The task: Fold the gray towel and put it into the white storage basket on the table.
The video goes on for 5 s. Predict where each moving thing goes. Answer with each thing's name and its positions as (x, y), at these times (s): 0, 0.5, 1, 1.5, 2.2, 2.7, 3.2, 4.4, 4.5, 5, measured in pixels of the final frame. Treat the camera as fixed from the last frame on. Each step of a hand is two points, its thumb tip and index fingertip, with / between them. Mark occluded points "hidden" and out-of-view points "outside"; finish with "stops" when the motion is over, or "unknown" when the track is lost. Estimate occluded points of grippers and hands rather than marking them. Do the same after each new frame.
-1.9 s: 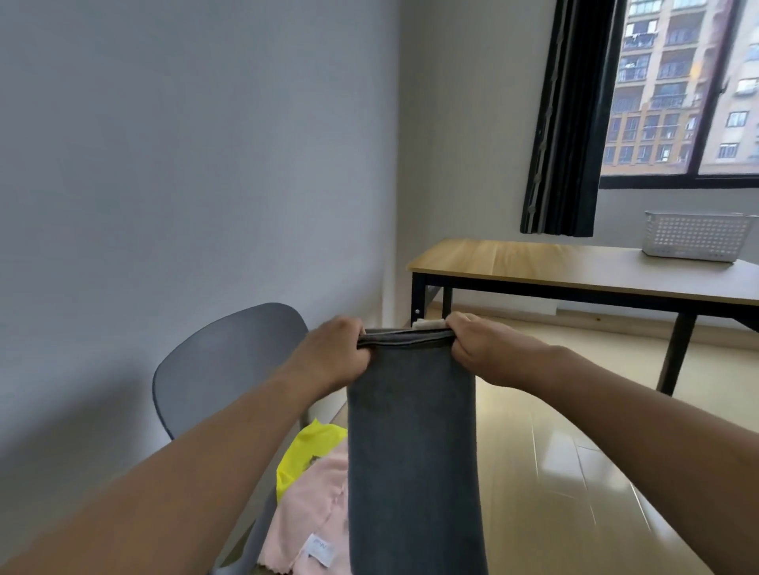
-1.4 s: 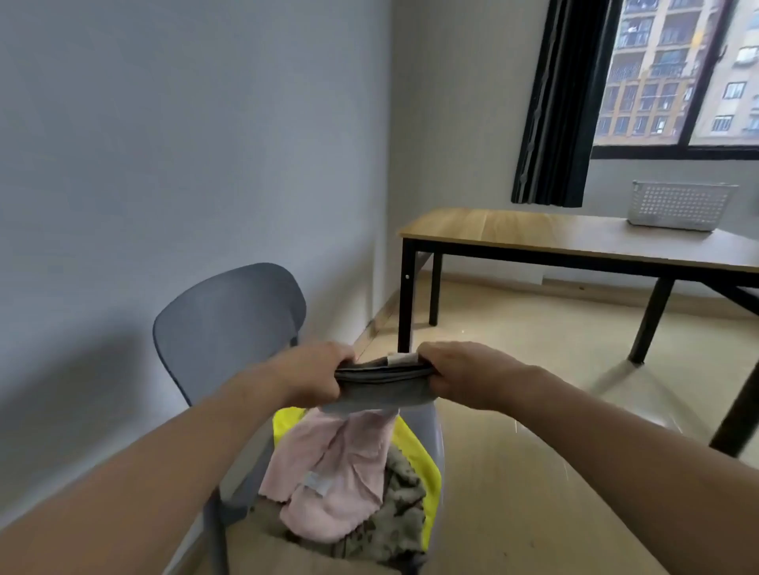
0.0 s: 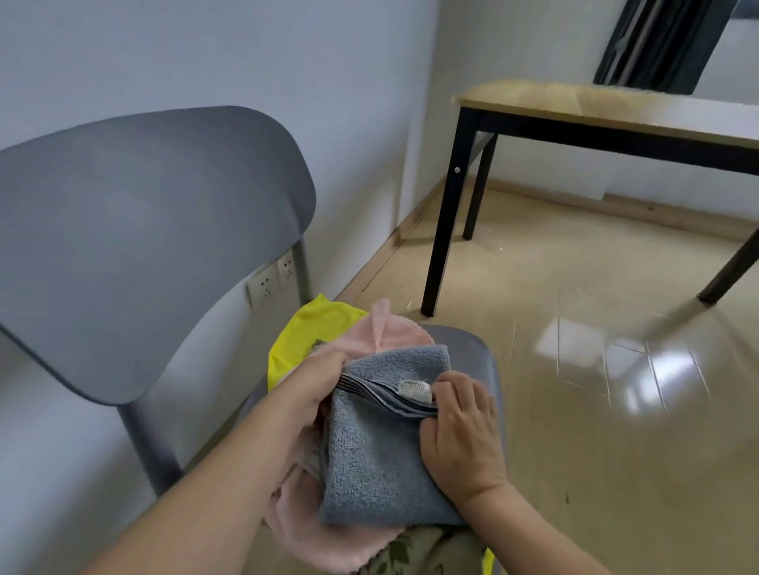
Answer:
left hand: (361, 360)/(372, 369) (335, 344)/(325, 354) (345, 349)/(343, 351) (363, 360)/(369, 366) (338, 363)/(332, 366) (337, 343)/(328, 347) (351, 367)/(345, 364) (356, 353)/(353, 354) (344, 348)/(342, 343) (328, 354)/(328, 353)

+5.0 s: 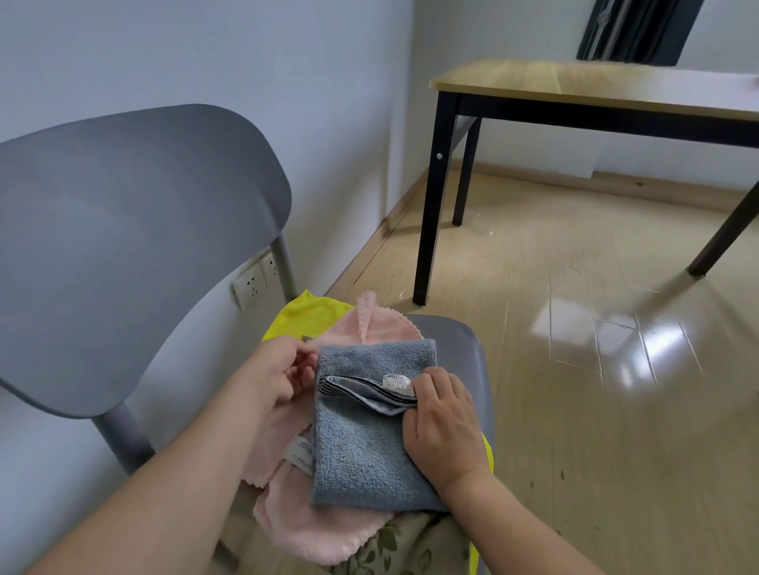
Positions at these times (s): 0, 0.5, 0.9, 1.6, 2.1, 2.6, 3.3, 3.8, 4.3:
gray towel: (368, 432) (366, 431) (366, 428) (389, 413) (388, 414) (394, 417) (395, 430) (388, 415) (386, 410)
left hand: (313, 351)/(312, 350) (336, 348)/(311, 355) (323, 327)/(317, 352) (350, 361)/(353, 359) (344, 362)/(348, 357) (350, 449)/(350, 419) (343, 399)/(333, 411) (344, 378)/(322, 387) (324, 373)/(328, 384)
right hand: (418, 409)/(415, 401) (417, 404)/(414, 397) (417, 407)/(414, 402) (409, 353)/(411, 328) (407, 361)/(414, 350) (437, 469)/(445, 445) (424, 404)/(444, 396) (432, 370)/(445, 393) (436, 353)/(439, 351)

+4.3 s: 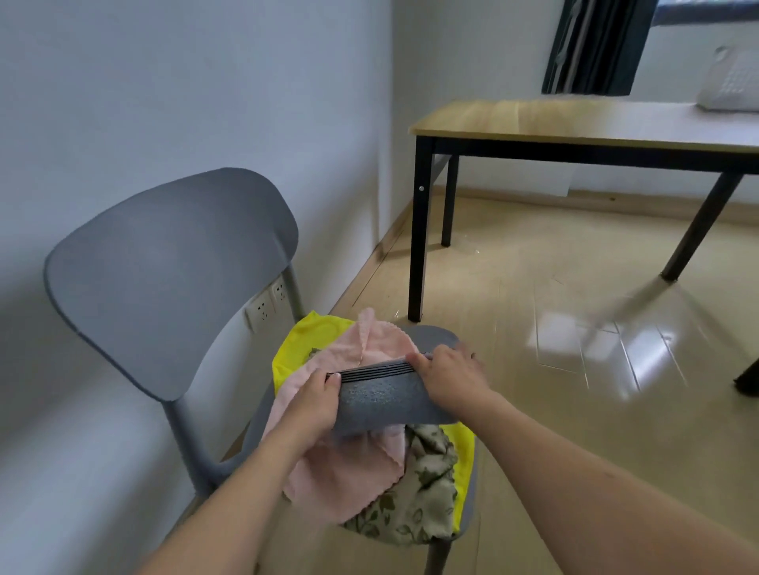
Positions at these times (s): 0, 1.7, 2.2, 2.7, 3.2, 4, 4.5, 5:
gray towel: (384, 400) (612, 53) outside outside outside outside outside outside
left hand: (333, 372)/(336, 382) (541, 19)/(535, 58) outside outside outside outside outside outside
right hand: (421, 349)/(425, 349) (655, 67)/(663, 58) outside outside outside outside outside outside

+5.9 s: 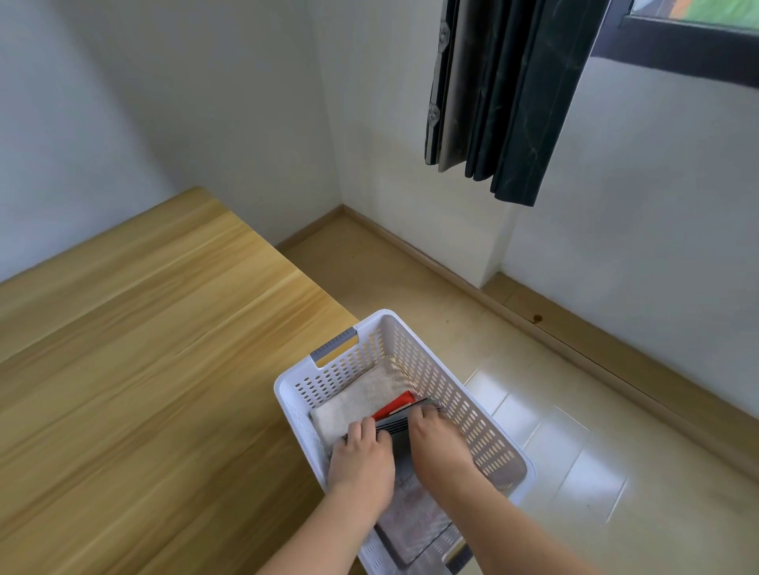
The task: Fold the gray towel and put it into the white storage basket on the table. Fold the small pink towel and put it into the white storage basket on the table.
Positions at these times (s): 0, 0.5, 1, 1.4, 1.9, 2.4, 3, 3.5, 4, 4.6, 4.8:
gray towel: (401, 435) (399, 441) (404, 443) (394, 461) (394, 461) (394, 461) (394, 461) hidden hidden hidden hidden
left hand: (377, 461)/(380, 432) (369, 464)/(371, 444) (373, 450)/(370, 437) (379, 405)/(369, 373) (139, 480)/(134, 384) outside unknown
right hand: (427, 436)/(419, 416) (426, 439)/(406, 403) (435, 427)/(420, 400) (463, 435)/(454, 382) (276, 510)/(290, 418) outside outside outside outside outside outside

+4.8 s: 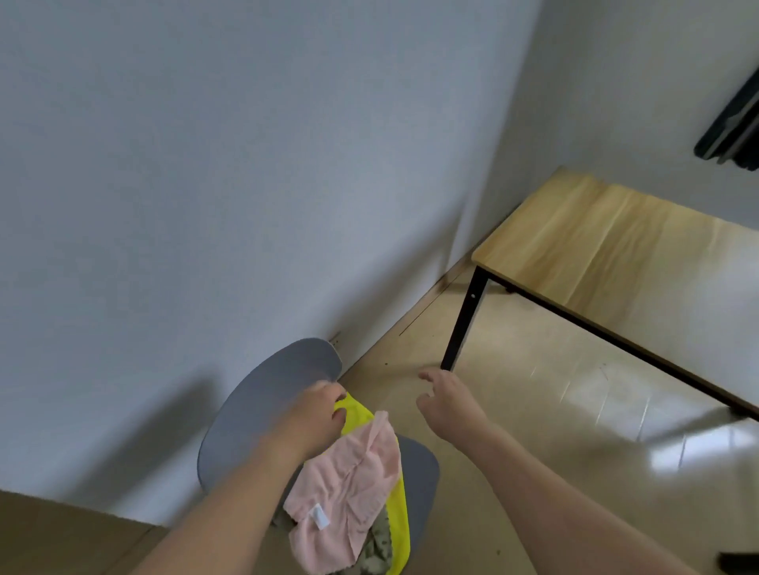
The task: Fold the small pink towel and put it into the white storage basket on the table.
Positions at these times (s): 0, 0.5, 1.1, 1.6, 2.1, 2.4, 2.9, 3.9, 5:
small pink towel: (346, 491) (354, 491) (341, 513) outside outside outside outside outside outside
left hand: (341, 405)/(344, 396) (347, 466)/(342, 463) (321, 464)/(322, 469) outside outside outside outside outside outside/(268, 560)
right hand: (424, 393)/(421, 370) (370, 445)/(355, 430) (381, 460)/(389, 469) (395, 509)/(407, 516) outside outside outside outside outside

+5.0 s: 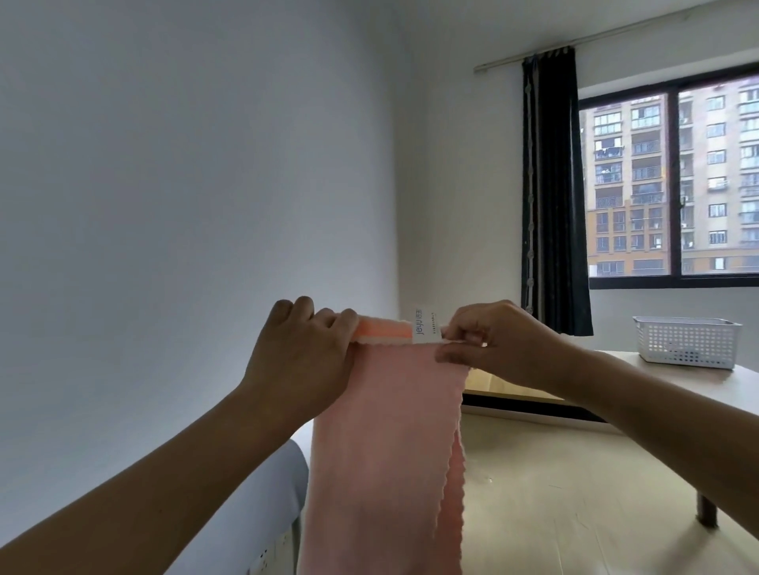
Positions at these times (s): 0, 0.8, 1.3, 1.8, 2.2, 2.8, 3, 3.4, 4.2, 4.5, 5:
small pink towel: (385, 451) (365, 454) (367, 447) (378, 470) (388, 500) outside outside outside outside outside outside
left hand: (335, 341)/(331, 341) (313, 344)/(322, 342) (337, 328)/(339, 311) (324, 347)/(327, 349) (328, 392)/(316, 399) outside outside outside outside outside outside
right hand: (435, 351)/(446, 354) (429, 343)/(427, 309) (420, 360)/(412, 368) (430, 360)/(432, 373) (412, 383)/(422, 391) (432, 546)/(441, 573) outside outside outside outside outside

